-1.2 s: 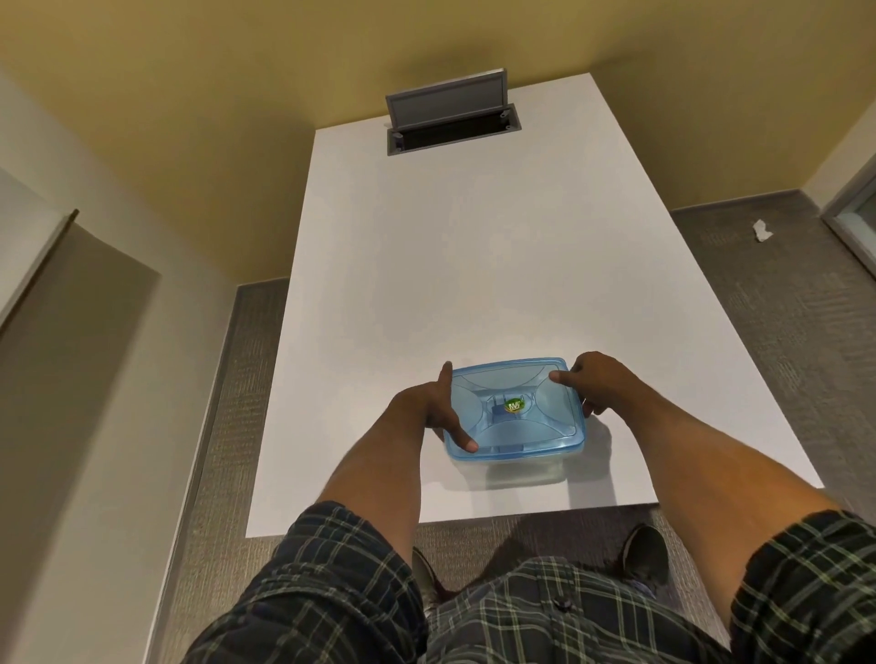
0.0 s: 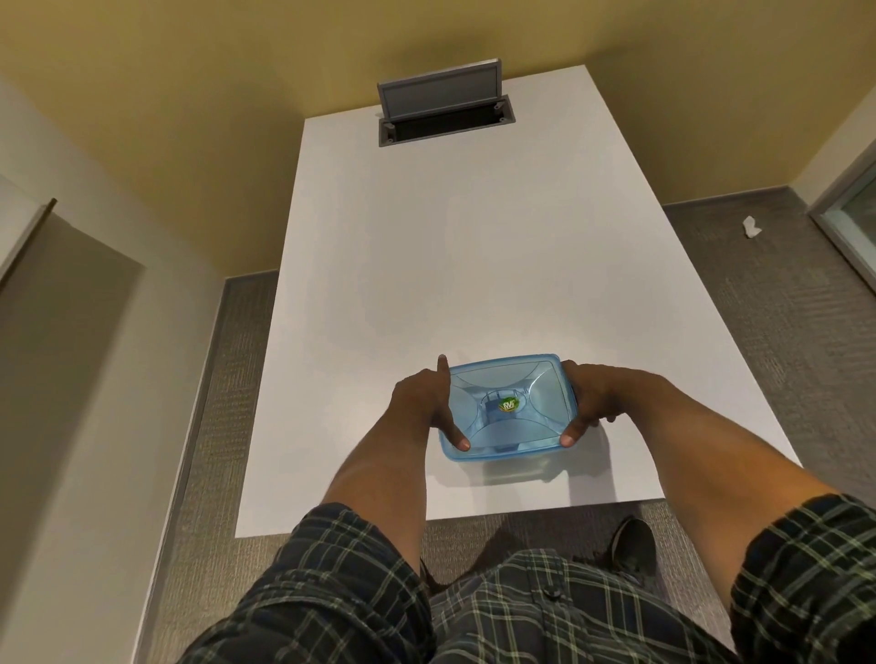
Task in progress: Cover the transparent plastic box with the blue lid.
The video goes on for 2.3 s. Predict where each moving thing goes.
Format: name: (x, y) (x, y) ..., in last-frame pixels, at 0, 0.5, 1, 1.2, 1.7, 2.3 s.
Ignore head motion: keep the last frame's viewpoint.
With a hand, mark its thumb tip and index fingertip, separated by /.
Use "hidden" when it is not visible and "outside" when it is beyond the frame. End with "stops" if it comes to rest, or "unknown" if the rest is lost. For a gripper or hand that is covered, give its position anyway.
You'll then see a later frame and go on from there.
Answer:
right hand: (569, 450)/(553, 393) (565, 447)/(554, 361) (565, 446)/(553, 357) (542, 396)/(557, 366) (540, 363)/(567, 378) (539, 355)/(573, 365)

